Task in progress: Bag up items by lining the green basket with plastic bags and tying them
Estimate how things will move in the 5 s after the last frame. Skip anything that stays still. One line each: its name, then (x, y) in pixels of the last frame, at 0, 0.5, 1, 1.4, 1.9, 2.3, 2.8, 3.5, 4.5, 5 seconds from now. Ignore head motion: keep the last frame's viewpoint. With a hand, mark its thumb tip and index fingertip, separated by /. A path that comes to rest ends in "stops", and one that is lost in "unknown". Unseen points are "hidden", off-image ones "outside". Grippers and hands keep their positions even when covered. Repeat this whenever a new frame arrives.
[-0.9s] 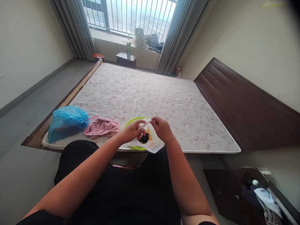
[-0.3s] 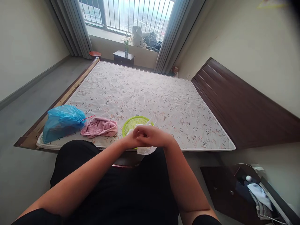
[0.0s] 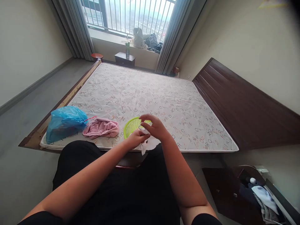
white plastic bag with scraps: (148, 139) (144, 137) (139, 137) (140, 134) (138, 142) (139, 142) (141, 135) (139, 135) (108, 116) (100, 111)
pink towel: (101, 128) (101, 128) (101, 128) (101, 128) (101, 128) (101, 128) (101, 128) (101, 128) (101, 128) (107, 126)
left hand: (152, 135)/(147, 140) (144, 134)/(142, 138) (138, 126)/(138, 130) (142, 131)/(139, 131) (134, 136)/(137, 138) (137, 138)/(140, 141) (128, 137)/(130, 139) (128, 143)/(128, 128) unknown
right hand: (141, 123)/(139, 120) (149, 130)/(145, 124) (143, 131)/(144, 127) (139, 135)/(140, 138) (141, 136)/(136, 132) (140, 132)/(135, 135) (159, 122)/(160, 124) (158, 123)/(159, 125) (163, 147)/(161, 147) (164, 151)/(162, 151)

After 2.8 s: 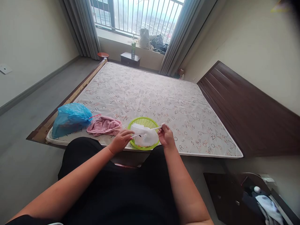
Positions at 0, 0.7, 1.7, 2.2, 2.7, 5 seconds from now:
white plastic bag with scraps: (145, 136) (143, 135) (112, 115) (105, 110) stops
pink towel: (105, 126) (105, 126) (105, 126) (111, 125) (116, 123) (139, 131)
left hand: (132, 137)/(133, 139) (131, 142)/(132, 128) unknown
right hand: (164, 123)/(164, 125) (163, 125)/(163, 126) (166, 149)/(164, 148) (166, 153)/(165, 153) (167, 153)/(164, 153) (138, 119)/(138, 123)

